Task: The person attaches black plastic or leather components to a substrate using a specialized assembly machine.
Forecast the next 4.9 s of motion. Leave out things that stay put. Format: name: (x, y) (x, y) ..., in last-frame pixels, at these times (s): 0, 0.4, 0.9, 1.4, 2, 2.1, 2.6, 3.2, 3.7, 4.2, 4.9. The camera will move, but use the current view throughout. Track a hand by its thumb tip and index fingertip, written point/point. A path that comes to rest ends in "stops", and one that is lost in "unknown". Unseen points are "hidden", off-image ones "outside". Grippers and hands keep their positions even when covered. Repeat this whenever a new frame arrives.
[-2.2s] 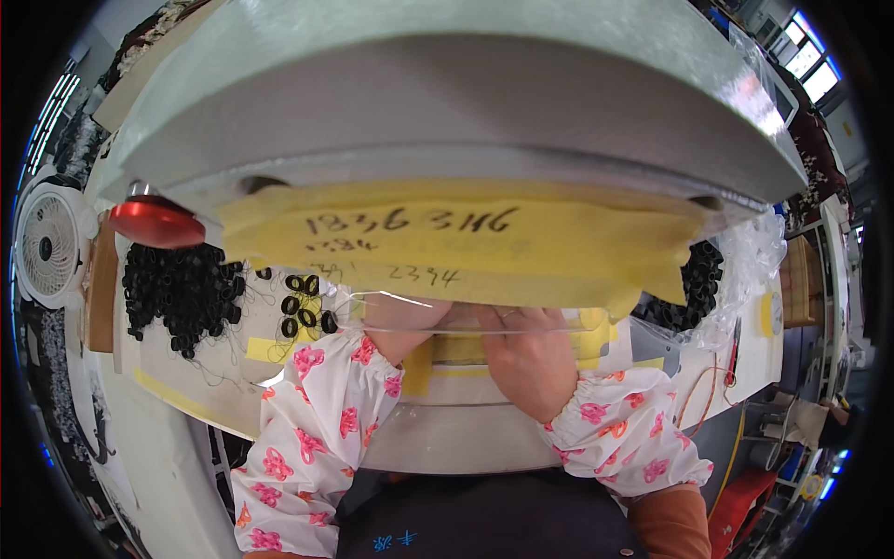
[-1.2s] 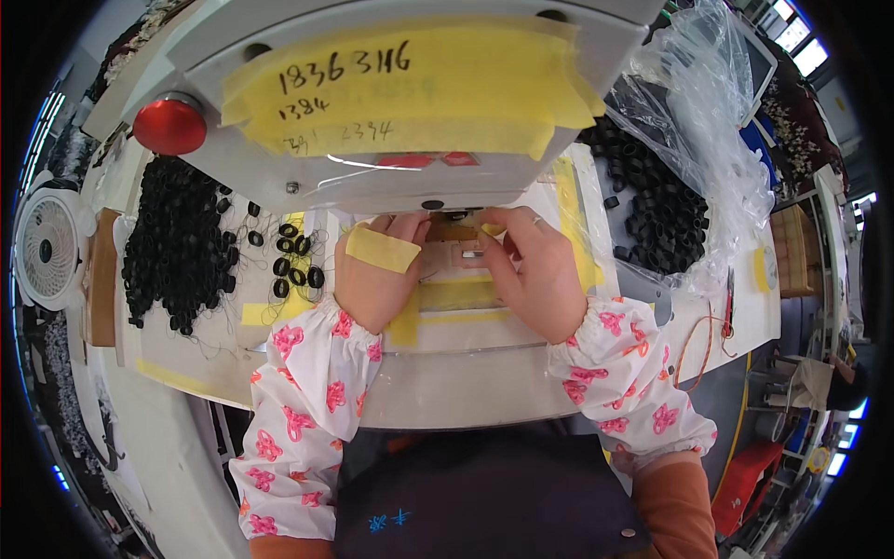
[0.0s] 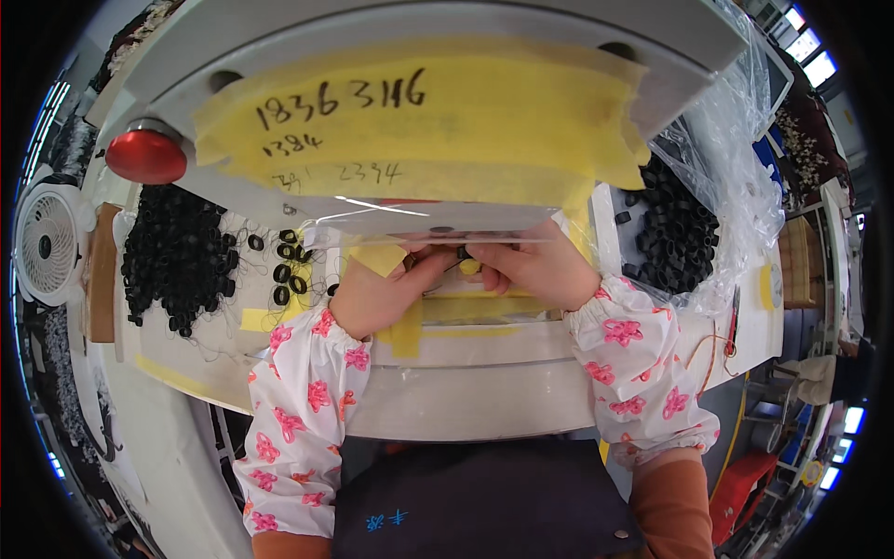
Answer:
small black loop: (464, 253) hidden hidden hidden hidden hidden hidden (455, 243) (376, 255) (314, 292) (314, 292)
small black loop: hidden hidden hidden hidden hidden hidden hidden hidden (547, 229) (510, 240) (451, 257)
left hand: (444, 261)/(455, 237) (444, 240)/(440, 223) (440, 251)/(453, 227) (433, 229)/(433, 207) (430, 258)/(425, 236) (433, 257)/(431, 233) (433, 251)/(437, 235) (448, 269)/(435, 276) (376, 256)/(370, 238) (430, 252)/(437, 240) (467, 273)/(466, 247)
right hand: (472, 247)/(478, 248) (489, 255)/(490, 240) (493, 296)/(482, 258) (464, 309)/(473, 263) (458, 320)/(472, 272) (459, 320)/(474, 271) (453, 321)/(469, 266) (588, 236)/(585, 212) (561, 233)/(550, 218) (490, 253)/(488, 231) (477, 275)/(477, 253)

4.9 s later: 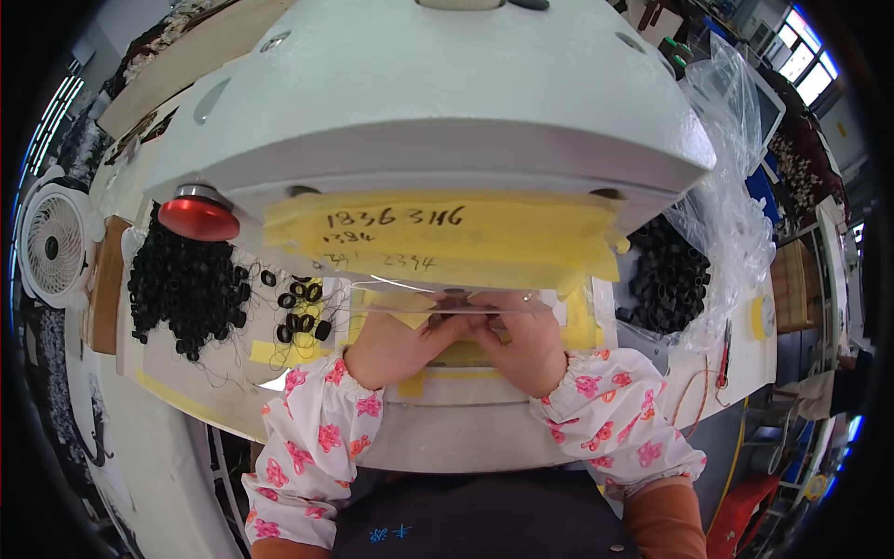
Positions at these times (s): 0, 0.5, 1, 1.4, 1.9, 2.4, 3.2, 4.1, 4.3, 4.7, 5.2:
small black loop: (455, 303) (458, 299) hidden hidden hidden hidden hidden (486, 304) hidden hidden hidden
left hand: (470, 318)/(470, 294) (453, 306)/(460, 287) (439, 292)/(444, 282) (444, 296)/(447, 280) (438, 285)/(438, 267) (445, 285)/(434, 262) (444, 287)/(448, 270) (454, 308)/(461, 292) (453, 314)/(462, 291) (442, 299)/(447, 285) (447, 294)/(442, 278)
right hand: (479, 320)/(480, 300) (479, 309)/(479, 291) (492, 306)/(486, 287) (492, 331)/(486, 302) (487, 336)/(484, 305) (486, 338)/(484, 315) (488, 319)/(487, 293) (482, 317)/(488, 307) (470, 306)/(477, 302) (489, 336)/(481, 314) (490, 341)/(486, 320)

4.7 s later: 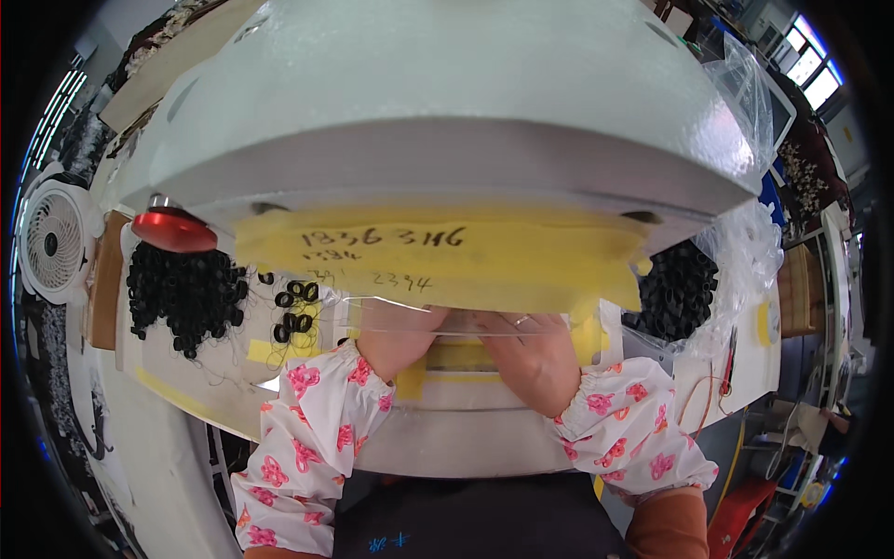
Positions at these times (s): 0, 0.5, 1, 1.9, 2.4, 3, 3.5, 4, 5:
small black loop: hidden hidden hidden hidden (413, 305) (324, 314) stops
small black loop: hidden hidden hidden hidden hidden (637, 255) (602, 291) (558, 299) (463, 313)
left hand: (443, 301)/(449, 285) (449, 295)/(444, 277) (449, 286)/(447, 268) (443, 292)/(441, 274) (392, 322)/(382, 333) (446, 292)/(446, 283) (439, 306)/(439, 290) (445, 302)/(449, 284) (465, 323)/(473, 294)
right hand: (491, 339)/(484, 317) (492, 345)/(488, 324) (463, 361)/(474, 325) (460, 363)/(478, 313) (630, 258)/(635, 243) (628, 253)/(636, 240) (574, 281)/(572, 261) (479, 344)/(479, 327) (475, 323)/(479, 306)

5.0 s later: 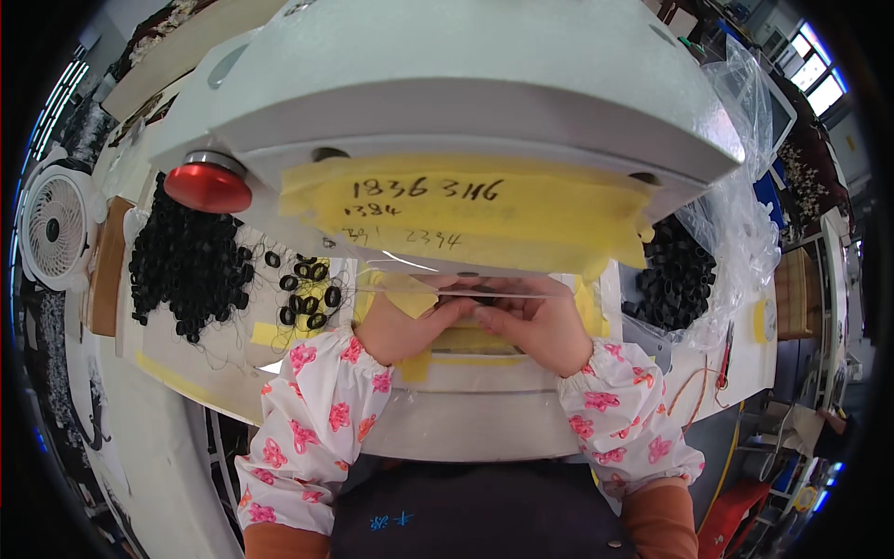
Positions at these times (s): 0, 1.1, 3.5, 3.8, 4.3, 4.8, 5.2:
right hand: (480, 307)/(484, 291) (487, 304)/(493, 288) (486, 327)/(482, 292) (492, 320)/(487, 289) (477, 289)/(485, 281) (479, 352)/(486, 337) (491, 289)/(489, 281)

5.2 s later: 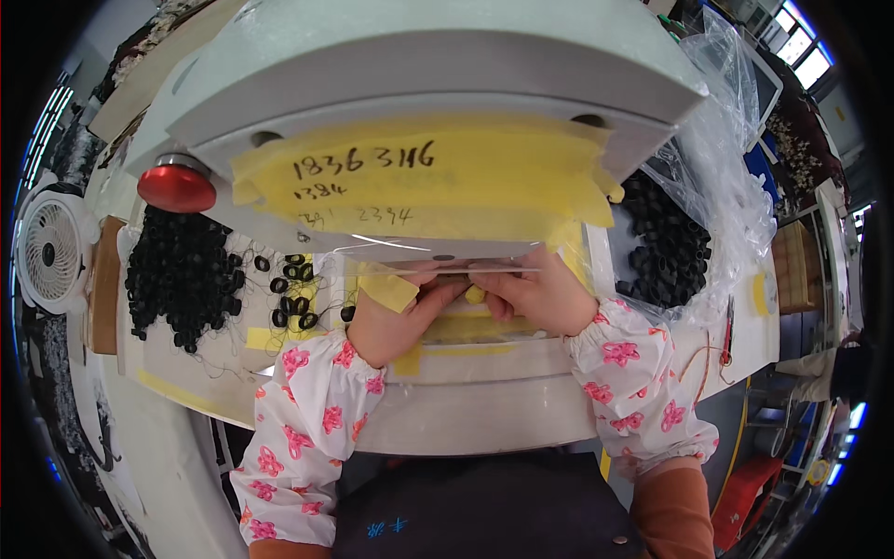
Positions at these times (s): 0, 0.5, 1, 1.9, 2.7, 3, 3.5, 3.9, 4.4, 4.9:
small black loop: hidden hidden hidden hidden hidden hidden (382, 284) (310, 307) stops
small black loop: hidden hidden hidden hidden hidden hidden hidden (540, 251) (468, 280) (464, 281)
left hand: (452, 285)/(457, 265) (437, 276)/(445, 256) (441, 270)/(433, 254) (441, 271)/(441, 254) (442, 272)/(446, 257) (450, 278)/(444, 278) (377, 276)/(371, 256) (427, 275)/(435, 251) (437, 279)/(442, 257) (439, 299)/(449, 272)
right hand: (478, 276)/(476, 268) (486, 292)/(488, 275) (487, 321)/(480, 292) (458, 340)/(469, 300) (457, 340)/(476, 289) (477, 315)/(485, 272) (613, 199)/(614, 191) (551, 254)/(543, 231) (484, 294)/(472, 266) (477, 292)/(467, 261)

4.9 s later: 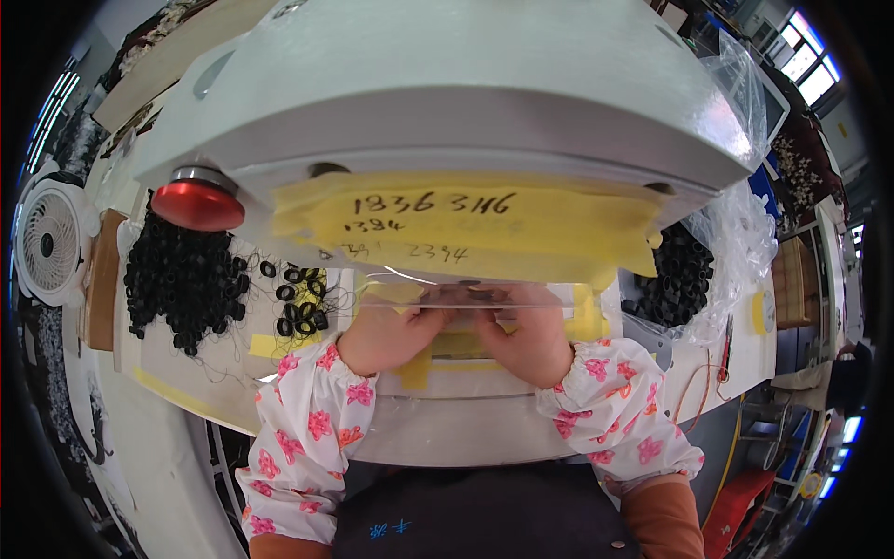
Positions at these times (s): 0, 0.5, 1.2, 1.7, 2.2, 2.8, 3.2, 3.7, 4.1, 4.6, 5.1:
small black loop: (475, 296) (480, 303) (487, 312) hidden hidden hidden hidden hidden hidden hidden hidden
left hand: (448, 312)/(460, 286) (473, 311)/(471, 283) (483, 328)/(490, 290) (464, 304)/(462, 286) (449, 310)/(449, 296) (453, 281)/(461, 270) (443, 286)/(449, 272) (433, 273)/(432, 257) (432, 274)/(432, 258) (439, 275)/(438, 259) (435, 292)/(443, 270)
right hand: (487, 308)/(479, 278) (478, 315)/(472, 283) (495, 313)/(482, 270) (489, 321)/(477, 299) (477, 327)/(472, 307) (494, 274)/(492, 260) (492, 318)/(484, 289) (490, 328)/(485, 299) (492, 331)/(488, 302) (485, 332)/(480, 300) (496, 298)/(497, 276)

